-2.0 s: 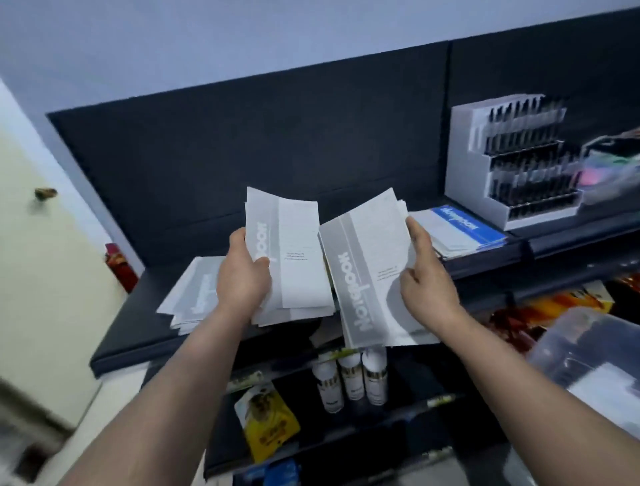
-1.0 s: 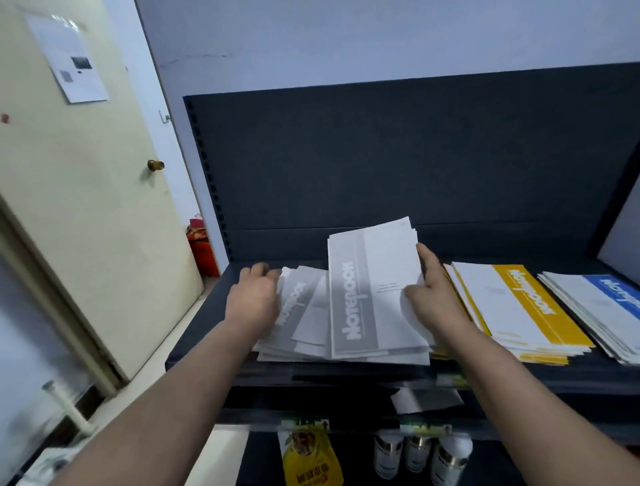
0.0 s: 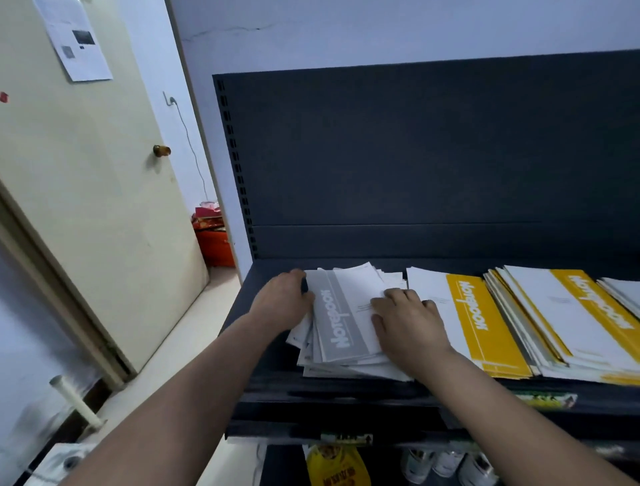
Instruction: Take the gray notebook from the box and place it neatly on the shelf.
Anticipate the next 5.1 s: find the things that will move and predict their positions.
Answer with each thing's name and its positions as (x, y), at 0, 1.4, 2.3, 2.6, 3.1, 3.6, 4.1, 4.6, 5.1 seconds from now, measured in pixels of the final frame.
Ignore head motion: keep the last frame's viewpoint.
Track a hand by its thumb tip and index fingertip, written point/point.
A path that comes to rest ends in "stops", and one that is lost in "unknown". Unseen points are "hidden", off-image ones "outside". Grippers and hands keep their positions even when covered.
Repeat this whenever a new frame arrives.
stack of gray notebooks: (350, 317) (417, 313) (413, 314) (407, 313) (418, 331) stops
gray notebook: hidden (345, 332) (292, 321) (294, 321) (297, 320) (297, 320) hidden hidden hidden
gray notebook: hidden hidden hidden hidden (429, 311) (410, 291) (292, 319) (302, 326) (302, 326)
gray notebook: hidden hidden hidden hidden hidden hidden (408, 311) (408, 311) (451, 305)
left hand: (311, 289)/(305, 276) (312, 301)/(306, 300) (267, 309)/(258, 301) (269, 306)/(260, 292) (395, 298)/(382, 274) (365, 259)/(365, 257) (264, 317)/(262, 309) (350, 298)/(341, 279) (377, 289)/(363, 276)
right hand: (376, 313)/(373, 302) (388, 313)/(382, 299) (339, 317)/(339, 309) (366, 313)/(347, 291) (453, 314)/(475, 309) (444, 275)/(448, 236) (337, 317)/(330, 309) (435, 321)/(445, 297) (489, 317)/(495, 292)

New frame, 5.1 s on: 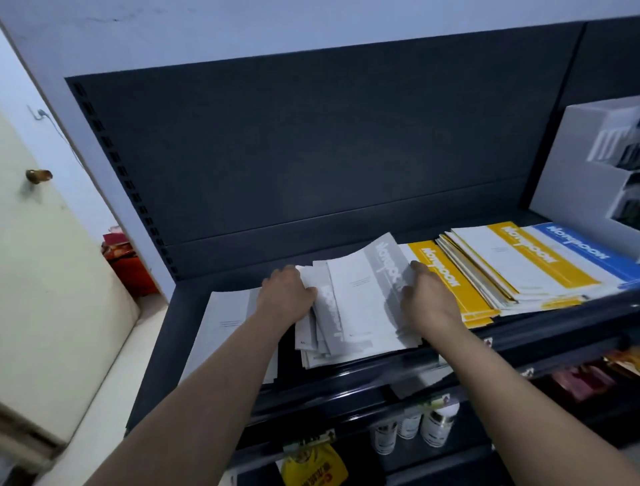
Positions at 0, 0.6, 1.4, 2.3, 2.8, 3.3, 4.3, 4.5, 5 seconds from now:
gray notebook: (368, 291) (245, 311) (195, 348) (231, 349) (231, 349) (231, 349) hidden hidden hidden
gray notebook: hidden hidden (356, 303) (396, 266) (380, 269) (333, 273) (223, 337) stops
gray notebook: hidden hidden hidden (344, 301) (306, 285) (236, 291) hidden hidden hidden
left hand: (309, 285)/(294, 275) (215, 302)/(224, 298) (197, 343)/(181, 333) (338, 300)/(290, 282) (264, 289)/(267, 297) (187, 296)/(192, 280) (148, 323)/(151, 311) (170, 314)/(180, 304) (307, 298)/(286, 307)
right hand: (413, 287)/(414, 263) (330, 294)/(316, 280) (282, 338)/(268, 340) (431, 263)/(431, 264) (417, 266)/(418, 262) (370, 268)/(365, 253) (258, 348)/(255, 307) (257, 336)/(244, 299) (370, 310)/(387, 298)

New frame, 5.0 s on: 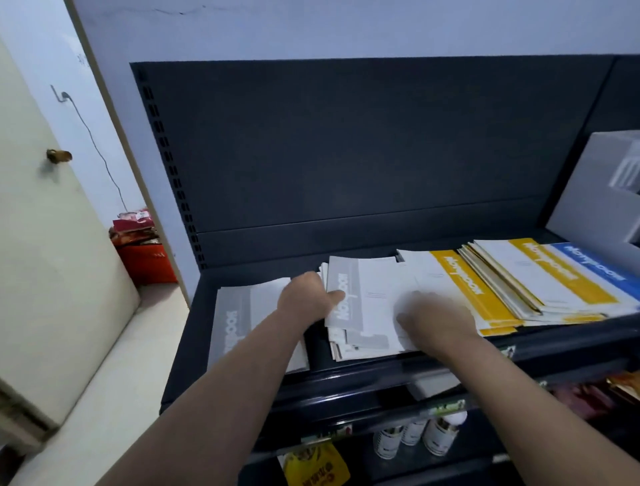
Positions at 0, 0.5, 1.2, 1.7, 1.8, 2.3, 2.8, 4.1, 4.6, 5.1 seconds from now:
gray notebook: (364, 297) (364, 297) (333, 273) (300, 330) (300, 330) (300, 330) (300, 330) hidden hidden hidden
gray notebook: hidden hidden hidden (370, 299) (370, 299) (409, 278) (369, 275) (243, 328) (270, 333) (270, 333)
gray notebook: hidden hidden hidden hidden hidden (364, 308) (279, 288) hidden hidden hidden
gray notebook: hidden hidden hidden hidden hidden hidden hidden hidden (358, 309) (306, 277)
left hand: (339, 293)/(318, 300) (357, 307)/(327, 304) (289, 280)/(293, 279) (351, 299)/(330, 299) (346, 298)/(329, 304) (355, 300)/(336, 308) (243, 288)/(234, 288) (269, 291)/(265, 282) (347, 306)/(325, 307) (280, 268)/(269, 267)
right hand: (401, 310)/(416, 300) (425, 304)/(419, 296) (401, 301)/(413, 279) (392, 311)/(406, 296) (399, 315)/(406, 301) (446, 287)/(444, 271) (409, 284)/(404, 263) (347, 306)/(337, 286) (436, 313)/(421, 289) (371, 323)/(373, 300)

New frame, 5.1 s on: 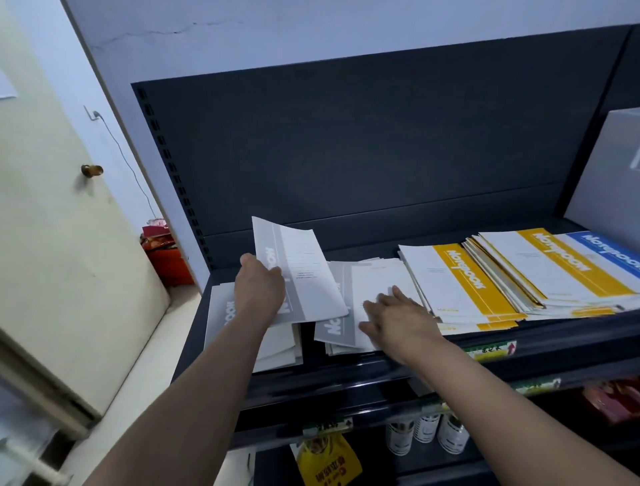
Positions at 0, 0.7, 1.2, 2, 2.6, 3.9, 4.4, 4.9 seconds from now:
gray notebook: (298, 275) (289, 272) (247, 321) hidden hidden hidden hidden hidden
gray notebook: (360, 305) (370, 296) (312, 267) (255, 318) hidden hidden hidden hidden
stack of gray notebooks: hidden hidden hidden (257, 327) (259, 319) (223, 281) (224, 288) (232, 332)
left hand: (272, 267)/(262, 266) (264, 263)/(253, 262) (226, 319)/(199, 303) (233, 313)/(224, 316) (245, 314)/(234, 305) (208, 307)/(170, 255) (203, 307)/(185, 255) (200, 338)/(205, 325)
right hand: (361, 318)/(367, 296) (401, 301)/(412, 285) (346, 271)/(346, 255) (282, 324)/(300, 290) (286, 329)/(304, 285) (271, 305)/(283, 246) (277, 292)/(278, 236) (275, 322)/(274, 293)

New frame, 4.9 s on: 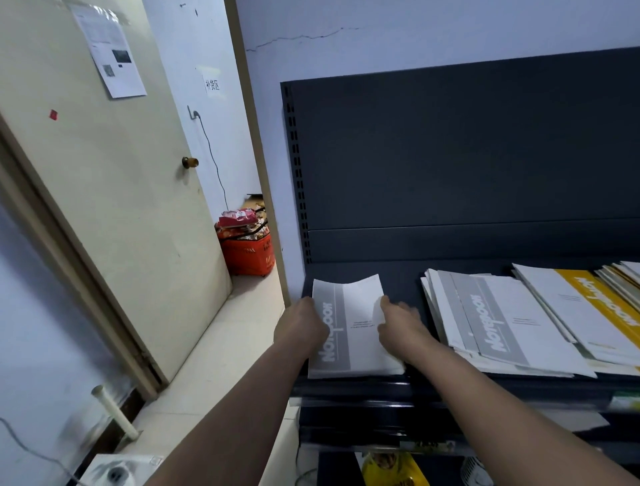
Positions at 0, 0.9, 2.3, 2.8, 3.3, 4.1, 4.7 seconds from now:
small bunch of gray notebooks: hidden (495, 317) (526, 263) (527, 266) (427, 281) (352, 323) (353, 322)
left hand: (315, 327)/(316, 316) (447, 307)/(438, 315) (471, 288)/(459, 273) (485, 291)/(485, 277) (388, 288)/(370, 233) (327, 328)/(312, 316) (404, 295)/(393, 294)
right hand: (388, 324)/(384, 295) (520, 330)/(514, 320) (547, 279)/(601, 223) (555, 295)/(576, 241) (462, 298)/(471, 239) (390, 315)/(386, 312) (471, 306)/(454, 288)

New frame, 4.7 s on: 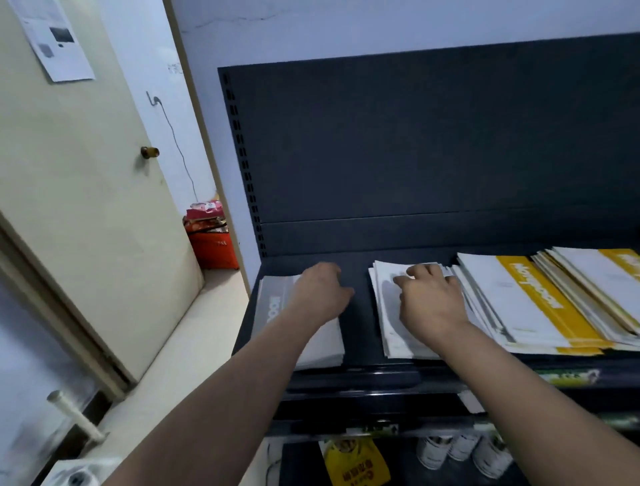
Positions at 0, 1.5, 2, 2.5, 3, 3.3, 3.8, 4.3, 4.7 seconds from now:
stack of gray notebooks: (420, 311) (434, 305) (449, 240) (440, 258) (431, 293) (434, 305) (430, 312) (435, 304) (435, 251)
left hand: (347, 287)/(338, 286) (400, 291)/(397, 291) (408, 254)/(404, 236) (404, 273)/(404, 255) (403, 292)/(396, 284) (407, 306)/(395, 300) (410, 308)/(390, 304) (419, 304)/(405, 295) (403, 272)/(393, 251)
right hand: (411, 295)/(398, 278) (445, 324)/(445, 312) (476, 268)/(503, 212) (473, 283)/(481, 238) (476, 289)/(466, 268) (469, 304)/(467, 280) (447, 317)/(445, 307) (446, 320)/(453, 285) (460, 276)/(490, 220)

